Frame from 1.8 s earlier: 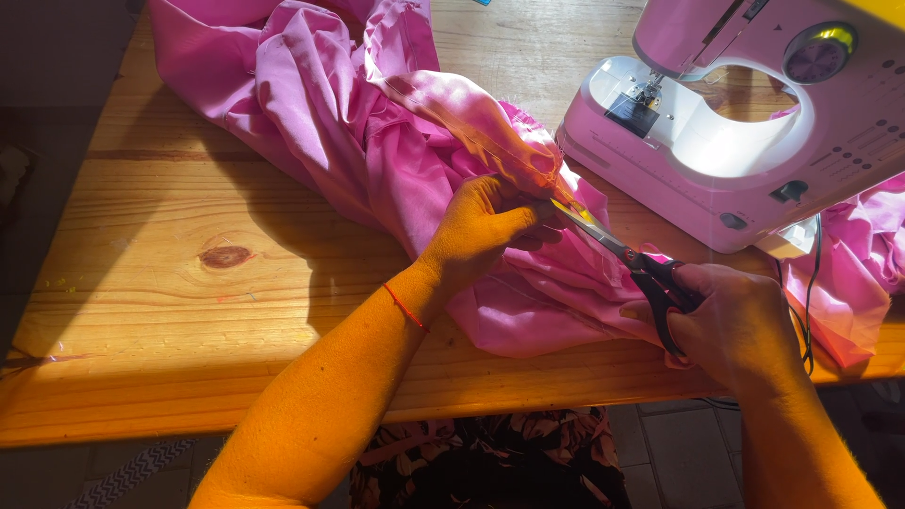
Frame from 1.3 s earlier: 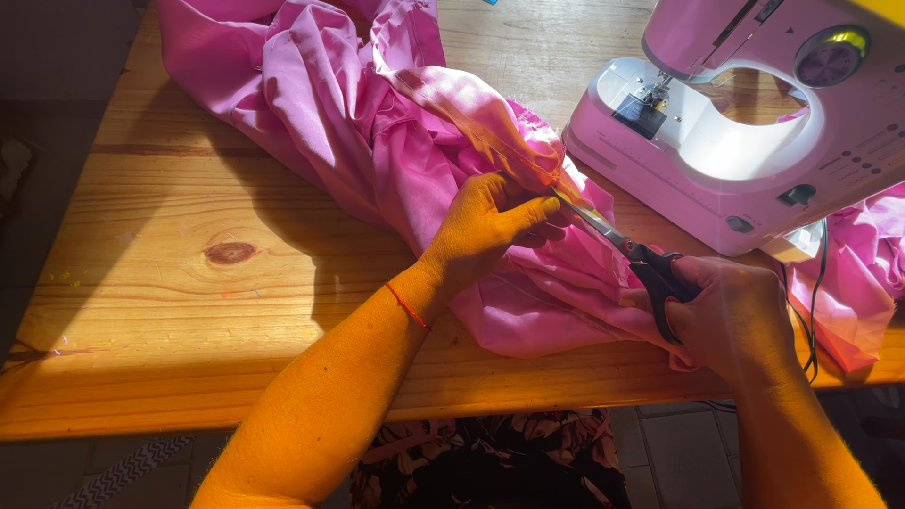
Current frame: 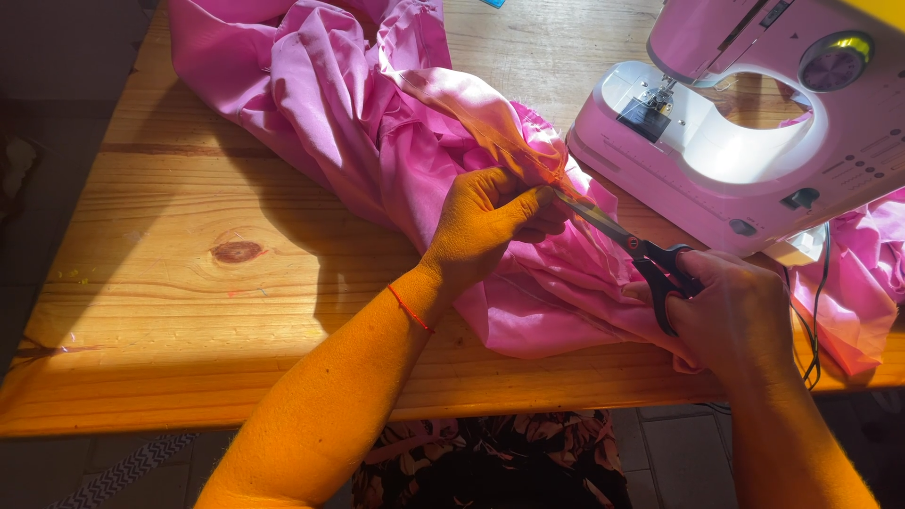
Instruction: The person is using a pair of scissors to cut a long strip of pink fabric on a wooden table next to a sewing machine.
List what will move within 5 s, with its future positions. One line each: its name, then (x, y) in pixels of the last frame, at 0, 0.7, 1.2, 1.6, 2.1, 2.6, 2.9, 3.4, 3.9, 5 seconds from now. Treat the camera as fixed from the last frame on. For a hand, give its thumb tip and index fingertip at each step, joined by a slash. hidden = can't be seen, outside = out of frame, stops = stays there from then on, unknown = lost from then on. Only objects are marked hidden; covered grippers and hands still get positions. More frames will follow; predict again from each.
black-handled scissors: (633, 245) (633, 237) (624, 234) (614, 230) (612, 229) (616, 234) stops
left hand: (552, 190)/(564, 192) (552, 190)/(564, 195) (546, 202)/(565, 191) (554, 205)/(568, 196) (563, 212)/(574, 198) (547, 196)/(556, 188) (548, 195)/(555, 190) (548, 197)/(555, 187) (554, 205)/(562, 189) (535, 190)/(548, 189)
right hand: (634, 282)/(670, 280) (650, 274)/(667, 258) (642, 275)/(650, 245) (609, 276)/(629, 238) (633, 274)/(641, 272) (623, 277)/(631, 259) (630, 276)/(627, 251) (612, 281)/(643, 276) (635, 276)/(646, 271) (639, 278)/(642, 268)

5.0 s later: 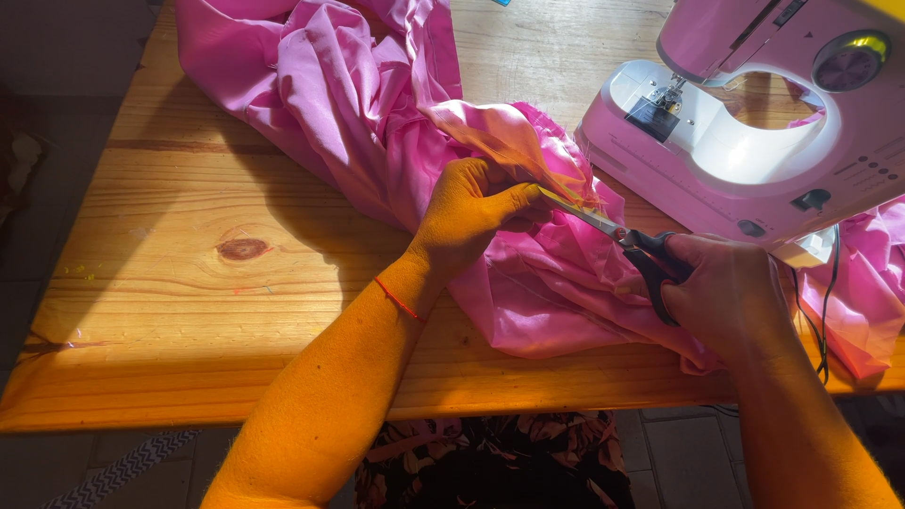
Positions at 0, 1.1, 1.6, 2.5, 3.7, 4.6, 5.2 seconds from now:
left hand: (542, 190)/(556, 189) (548, 200)/(564, 199) (558, 203)/(567, 200) (528, 179)/(536, 191) (540, 205)/(552, 202) (510, 167)/(520, 173) (526, 178)/(536, 175)
right hand: (645, 280)/(649, 269) (645, 277)/(646, 267) (659, 280)/(652, 278) (633, 278)/(668, 281) (645, 277)/(638, 270) (643, 279)/(660, 273) (617, 269)/(659, 263)

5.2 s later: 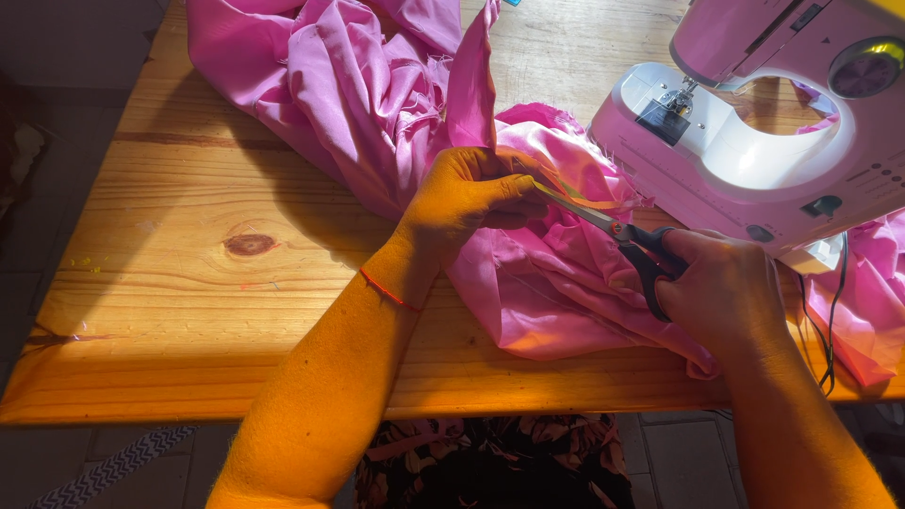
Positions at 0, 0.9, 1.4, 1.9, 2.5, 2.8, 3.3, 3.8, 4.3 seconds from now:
long piece of pink fabric: (438, 139) (435, 143) (426, 142) (495, 153) (458, 137) (455, 137) stops
left hand: (538, 179)/(547, 176) (549, 192)/(558, 190) (567, 149)/(527, 80) (441, 92)/(451, 88) (542, 160)/(545, 182) (545, 176)/(546, 177) (554, 187)/(554, 177) (553, 187)/(550, 185) (541, 175)/(548, 178)
right hand: (624, 272)/(667, 267) (664, 284)/(665, 276) (653, 289)/(659, 277) (659, 291)/(662, 283) (665, 287)/(671, 282) (674, 288)/(677, 286) (647, 259)/(675, 258) (668, 269)/(670, 257) (663, 269)/(676, 260)

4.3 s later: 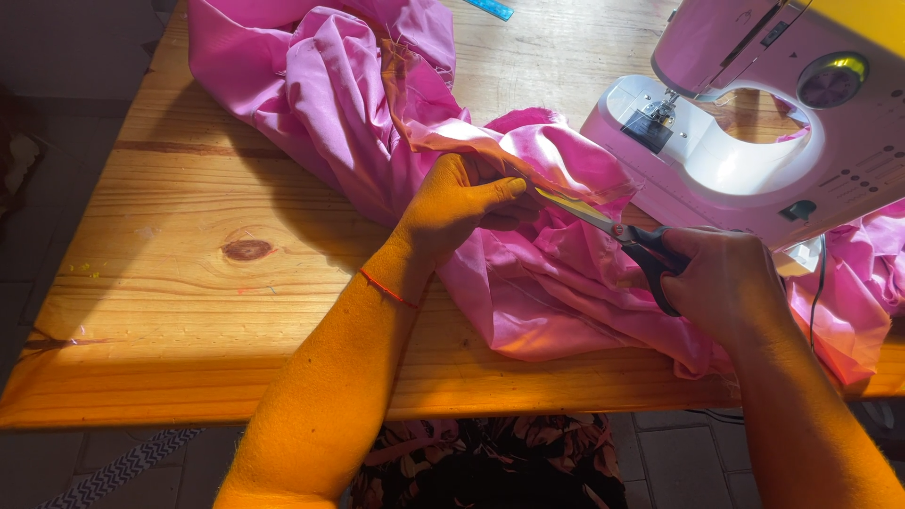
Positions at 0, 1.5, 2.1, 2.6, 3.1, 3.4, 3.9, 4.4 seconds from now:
black-handled scissors: (622, 233) (622, 235) (609, 225) (611, 229) (606, 227) (610, 231) (608, 231) (603, 226)
long piece of pink fabric: (444, 139) (443, 148) (442, 154) (440, 154) (439, 157) (430, 134) stops
left hand: (530, 180)/(537, 184) (529, 186)/(539, 189) (526, 201)/(547, 199) (525, 204)/(544, 194) (539, 210)/(548, 205) (508, 173)/(513, 197) (516, 198)/(527, 198) (519, 198)/(535, 194)
right hand: (650, 271)/(662, 263) (644, 272)/(662, 275) (620, 263)/(647, 251) (635, 266)/(645, 259) (634, 264)/(642, 253) (644, 268)/(662, 263) (619, 266)/(653, 258) (606, 264)/(633, 243)

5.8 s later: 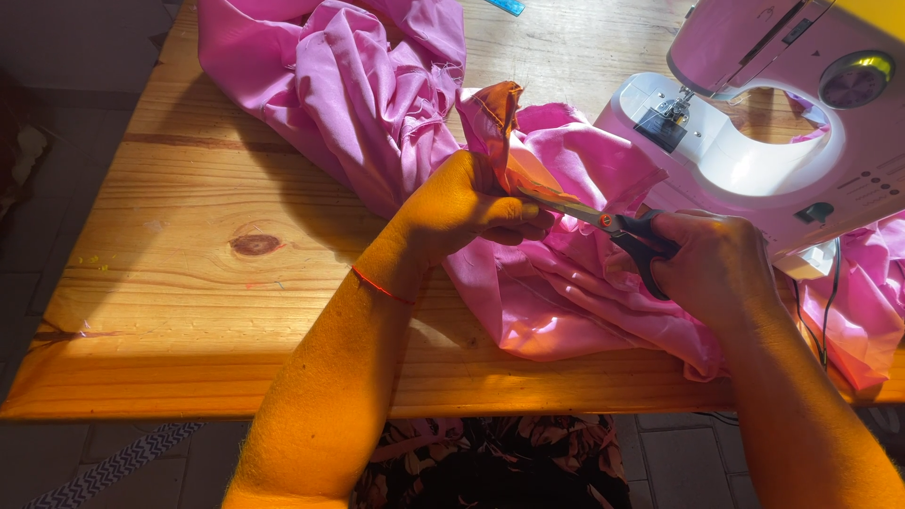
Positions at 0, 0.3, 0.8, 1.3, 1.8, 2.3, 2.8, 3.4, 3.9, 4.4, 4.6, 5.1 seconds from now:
long piece of pink fabric: (441, 141) (432, 128) (428, 125) (429, 131) (431, 136) (430, 137) (433, 141) (423, 122) (426, 129) (425, 130) (426, 128) (421, 120)
left hand: (540, 213)/(557, 203) (514, 153)/(499, 207) (515, 174)/(530, 178) (535, 180)/(541, 182) (538, 190)/(545, 194) (533, 193)/(551, 200) (535, 195)/(554, 196) (521, 174)/(531, 174) (532, 174)/(548, 175) (532, 178)/(546, 176) (531, 178)/(545, 178) (530, 164)/(538, 152)
right hand: (660, 258)/(663, 249) (637, 259)/(663, 253) (642, 257)/(672, 259) (623, 261)/(669, 262) (599, 261)/(632, 239) (605, 258)/(645, 256) (597, 260)/(649, 254) (634, 255)/(662, 254) (598, 251)/(633, 231) (593, 254)/(638, 239) (599, 251)/(635, 242) (605, 249)/(644, 253)

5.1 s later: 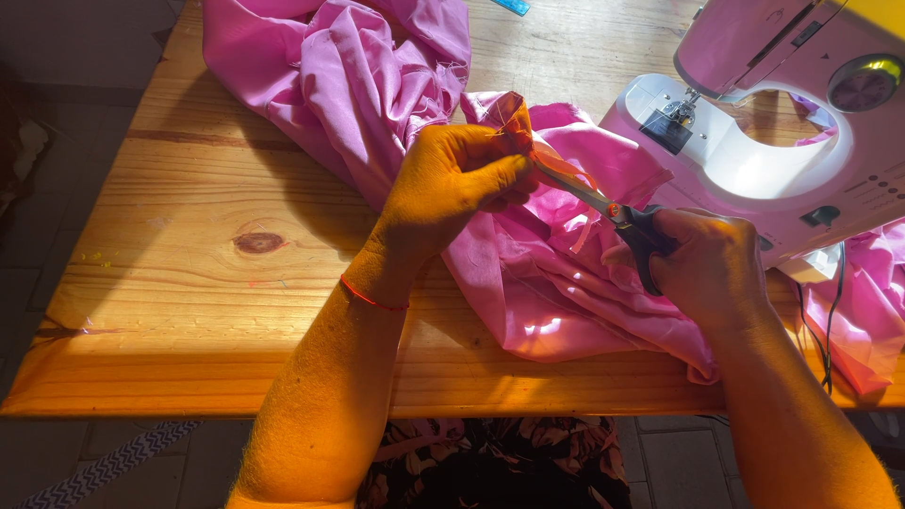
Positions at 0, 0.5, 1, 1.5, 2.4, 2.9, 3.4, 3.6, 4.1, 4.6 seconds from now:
black-handled scissors: (618, 213) (613, 209) (606, 205) (606, 207) (598, 214) (593, 212) (587, 211) (589, 213) (693, 213) (883, 247)
long piece of pink fabric: (427, 119) (427, 114) (431, 121) (429, 116) (433, 122) (432, 123) (434, 125) (436, 126) (491, 170) (421, 147)
left hand: (536, 164)/(545, 152) (531, 165)/(538, 146) (542, 178)/(549, 171) (540, 177)/(543, 152) (541, 184)/(550, 168) (540, 199)/(553, 180) (557, 191)/(563, 179) (558, 190)/(563, 181) (483, 119)/(483, 122) (437, 150)/(410, 72)
right hand: (609, 250)/(649, 254) (599, 257)/(638, 234) (593, 249)/(638, 231) (592, 252)/(629, 229) (587, 255)/(639, 246) (582, 262)/(628, 241) (585, 247)/(619, 247) (595, 249)/(619, 249) (684, 268)/(698, 245) (853, 303)/(872, 290)

